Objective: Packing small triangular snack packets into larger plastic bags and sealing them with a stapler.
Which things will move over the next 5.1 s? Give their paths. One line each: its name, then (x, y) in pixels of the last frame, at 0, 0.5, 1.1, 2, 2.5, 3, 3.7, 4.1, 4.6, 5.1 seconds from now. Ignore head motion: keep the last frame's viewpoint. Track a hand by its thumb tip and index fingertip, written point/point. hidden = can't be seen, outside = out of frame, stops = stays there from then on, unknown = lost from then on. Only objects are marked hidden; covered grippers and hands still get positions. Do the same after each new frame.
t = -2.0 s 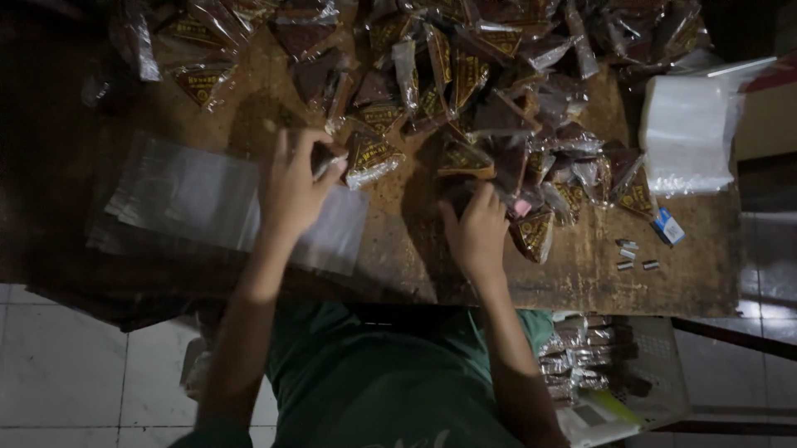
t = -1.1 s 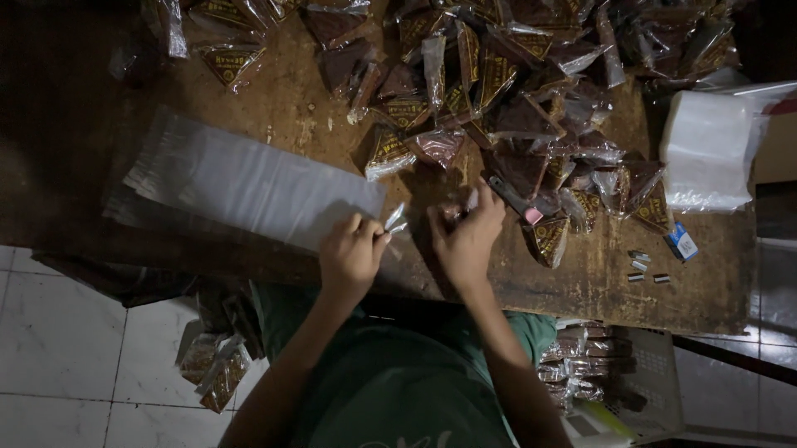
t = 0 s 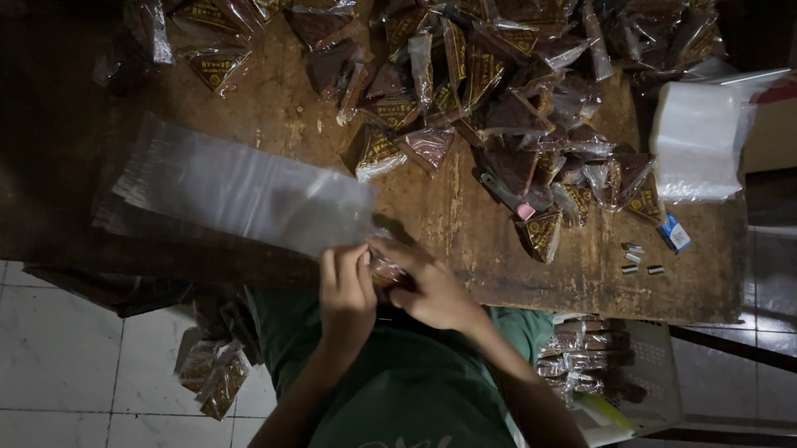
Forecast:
long clear plastic bag: (259, 195) (261, 194) (264, 197) (255, 201) (268, 196) (285, 206) (318, 209) (330, 212) (322, 213) (332, 195)
triangular brown snack packet: (389, 265) (394, 247) (387, 234) hidden hidden hidden (335, 195) (332, 192) (327, 187) (322, 183)
triangular brown snack packet: (430, 147) (430, 147) (430, 147) (438, 209) (445, 255) (406, 260) hidden hidden hidden hidden
triangular brown snack packet: (377, 152) (377, 152) (377, 152) (377, 152) (377, 152) (377, 152) (377, 152) (377, 152) (379, 128) hidden
triangular brown snack packet: hidden hidden hidden hidden (507, 114) (507, 114) (507, 114) (507, 114) (504, 129) (442, 221)
left hand: (364, 254)/(370, 249) (377, 256)/(378, 250) (397, 259)/(390, 254) (431, 191)/(420, 190) (380, 243)/(382, 196) (416, 285)/(412, 224) (373, 231)/(375, 230) (382, 204)/(367, 189) (399, 144)/(375, 121) (380, 238)/(386, 199)
right hand: (392, 296)/(365, 236) (392, 257)/(386, 240) (389, 255)/(384, 237) (430, 208)/(445, 175) (435, 277)/(434, 255) (413, 261)/(405, 229) (415, 256)/(416, 253) (395, 252)/(389, 248) (484, 129)/(489, 114) (421, 235)/(458, 184)

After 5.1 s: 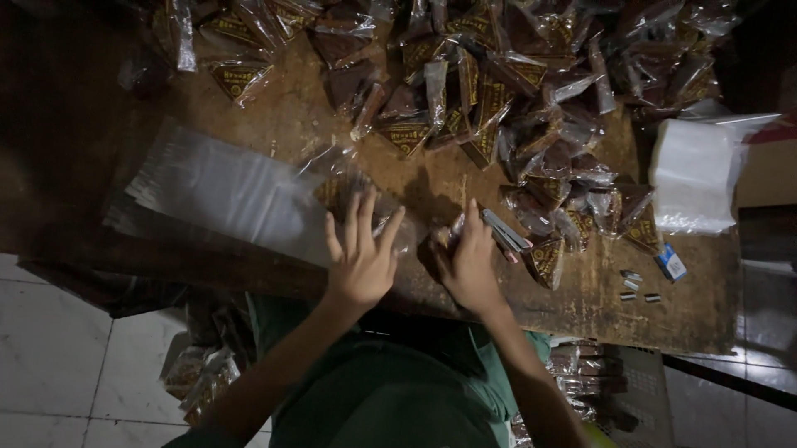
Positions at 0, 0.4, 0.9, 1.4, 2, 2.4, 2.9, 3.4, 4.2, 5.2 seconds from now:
long clear plastic bag: (349, 205) (355, 209) (354, 204) (363, 217) (363, 217) (366, 207) (363, 204) (349, 184) (357, 172) (362, 172)
triangular brown snack packet: (339, 193) (346, 207) (334, 196) (335, 195) (337, 194) (333, 191) (329, 185) (326, 163) (321, 129) (324, 128)
triangular brown snack packet: hidden (371, 207) (369, 198) (367, 196) (364, 192) (362, 190) (365, 188) (359, 170) (350, 142) (355, 144)
triangular brown snack packet: (451, 236) (406, 247) (392, 232) (390, 241) hidden hidden hidden hidden (352, 187) (357, 191)
triangular brown snack packet: (406, 136) (406, 136) (406, 136) (408, 123) (451, 211) (463, 270) (420, 255) (407, 232) (386, 196) (393, 197)
triangular brown snack packet: hidden hidden hidden hidden (485, 112) (485, 112) (485, 112) (485, 112) (489, 105) (441, 64)
left hand: (390, 250)/(399, 212) (398, 262)/(396, 256) (417, 274)/(408, 270) (396, 162)/(425, 126) (425, 190)/(418, 163) (430, 268)/(409, 222) (421, 276)/(422, 251) (394, 242)/(383, 236) (396, 252)/(393, 251) (409, 266)/(408, 262)
right hand: (430, 249)/(470, 201) (415, 251)/(412, 251) (413, 271)/(405, 239) (445, 124)/(486, 112) (454, 230)/(495, 180) (455, 272)/(478, 229) (435, 252)/(425, 235) (413, 235)/(414, 240) (465, 149)/(505, 128) (421, 94)/(443, 71)

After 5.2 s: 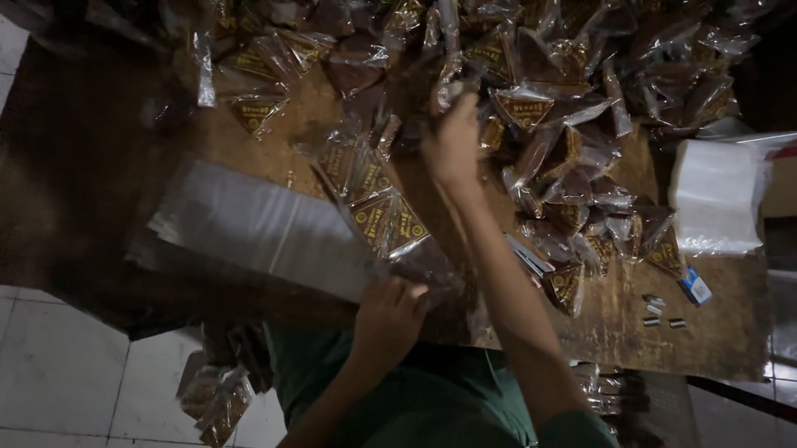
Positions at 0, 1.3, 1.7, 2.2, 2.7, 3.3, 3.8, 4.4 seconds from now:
long clear plastic bag: (376, 209) (390, 229) (394, 233) (402, 235) (413, 262) (425, 292) (526, 333) (520, 355)
triangular brown snack packet: (336, 162) (343, 176) (344, 182) (344, 192) (351, 223) hidden hidden hidden
triangular brown snack packet: (367, 177) (375, 192) (377, 198) (377, 201) (379, 227) hidden hidden hidden
triangular brown snack packet: (370, 221) (382, 231) (387, 234) (387, 237) hidden hidden hidden hidden
triangular brown snack packet: (406, 229) (419, 238) (421, 239) (425, 239) hidden hidden hidden hidden
triangular brown snack packet: (451, 97) (454, 296) (446, 287) hidden hidden hidden hidden hidden
left hand: (425, 298)/(423, 294) (436, 304)/(436, 307) (466, 327)/(462, 324) (471, 310)/(452, 293) (492, 314)/(483, 303) (467, 332)/(478, 260) (518, 341)/(531, 288) (534, 356)/(536, 308)
right hand: (431, 124)/(452, 101) (430, 313)/(438, 289) (454, 286)/(452, 272) (479, 323)/(466, 291) (477, 341)/(456, 292) (518, 283)/(495, 315) outside (673, 381)/(614, 312)

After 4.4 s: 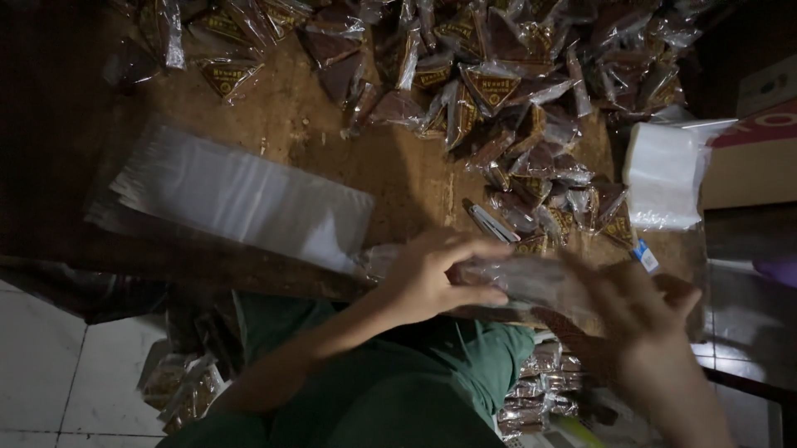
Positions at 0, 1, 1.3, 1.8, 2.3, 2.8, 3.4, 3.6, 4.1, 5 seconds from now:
small metal stapler with pink tip: (491, 223) (491, 223) (491, 223) (491, 223) (481, 229) (612, 283) (602, 295) (616, 271) (587, 278) (562, 284)
long clear plastic bag: (486, 274) (474, 293) (482, 311) (486, 297) (483, 294) (505, 282) (494, 275) (489, 278) (109, 344) hidden
left hand: (500, 297)/(503, 251) (487, 271)/(474, 283) (513, 313)/(519, 284) (525, 324)/(518, 293) (493, 289)/(486, 300) (515, 285)/(515, 273) (532, 316)/(533, 293) (517, 316)/(508, 262) (146, 319)/(32, 345) (358, 250)/(327, 242)
right hand: (622, 318)/(572, 254) (488, 308)/(494, 257) (498, 304)/(496, 291) (510, 281)/(491, 277) (470, 228)/(483, 215) (630, 269)/(606, 264) (671, 318)/(598, 294) (701, 287)/(628, 266) (573, 245)/(593, 252) (512, 163)/(532, 160)

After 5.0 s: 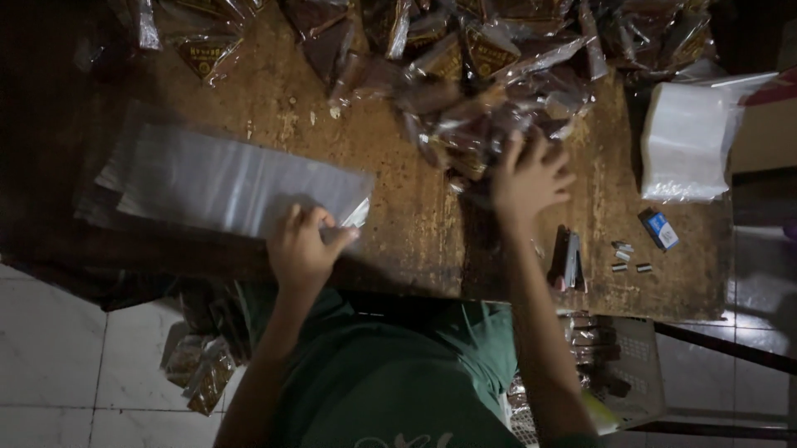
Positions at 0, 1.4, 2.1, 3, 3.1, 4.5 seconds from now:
long clear plastic bag: (249, 184) (310, 209) (339, 211) (363, 209) (363, 210) (373, 212)
triangular brown snack packet: hidden hidden (527, 231) (512, 240) (511, 238) hidden
triangular brown snack packet: hidden hidden hidden (541, 204) (541, 204) (521, 206)
left hand: (356, 236)/(324, 229) (414, 267)/(384, 261) (417, 244)/(404, 248) (434, 253)/(408, 255) (422, 267)/(409, 257) (475, 229)/(490, 217)
right hand: (519, 137)/(541, 133) (460, 178)/(473, 155) (494, 226)/(553, 206) (485, 239)/(534, 211) (484, 245)/(536, 216) (517, 211)/(532, 200)

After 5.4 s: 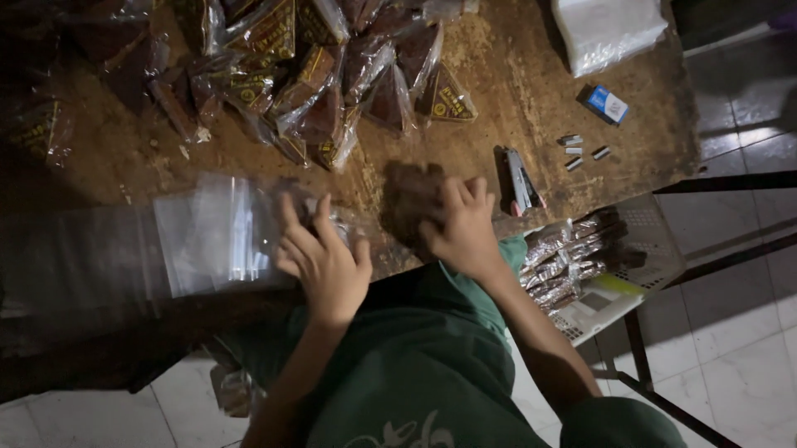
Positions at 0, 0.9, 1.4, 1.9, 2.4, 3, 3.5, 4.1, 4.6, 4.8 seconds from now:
long clear plastic bag: (274, 230) (272, 217) (270, 213) (270, 213) (270, 213) (290, 215) (302, 206) (290, 219) (268, 216) (268, 216)
triangular brown snack packet: (336, 228) hidden hidden hidden hidden (293, 219) (292, 212) (269, 213) (249, 214) (249, 214)
triangular brown snack packet: (420, 199) (355, 234) hidden hidden hidden hidden hidden hidden hidden hidden
triangular brown snack packet: (390, 103) (390, 103) (382, 102) (396, 140) (373, 185) (353, 256) (348, 253) hidden hidden hidden
triangular brown snack packet: (334, 147) (334, 147) (344, 150) (353, 154) (337, 148) (337, 148) (337, 148) (337, 148) (330, 154) (345, 146)
triangular brown snack packet: (448, 98) (448, 98) (448, 98) (448, 98) (448, 98) (448, 98) (448, 98) (448, 98) (434, 102) (423, 119)
left hand: (367, 234)/(326, 203) (347, 249)/(338, 221) (343, 153)/(339, 118) (362, 178)/(356, 138) (368, 209)/(356, 170) (346, 272)/(344, 260) (353, 264)/(349, 257) (318, 237)/(301, 209) (337, 173)/(311, 149) (360, 168)/(339, 135)
right hand: (416, 227)/(424, 205) (361, 241)/(354, 230) (364, 121)/(392, 82) (372, 152)/(412, 109) (358, 188)/(400, 132) (365, 295)/(345, 276) (362, 251)/(353, 241) (345, 259)/(327, 229) (417, 139)/(422, 105) (408, 139)/(412, 124)

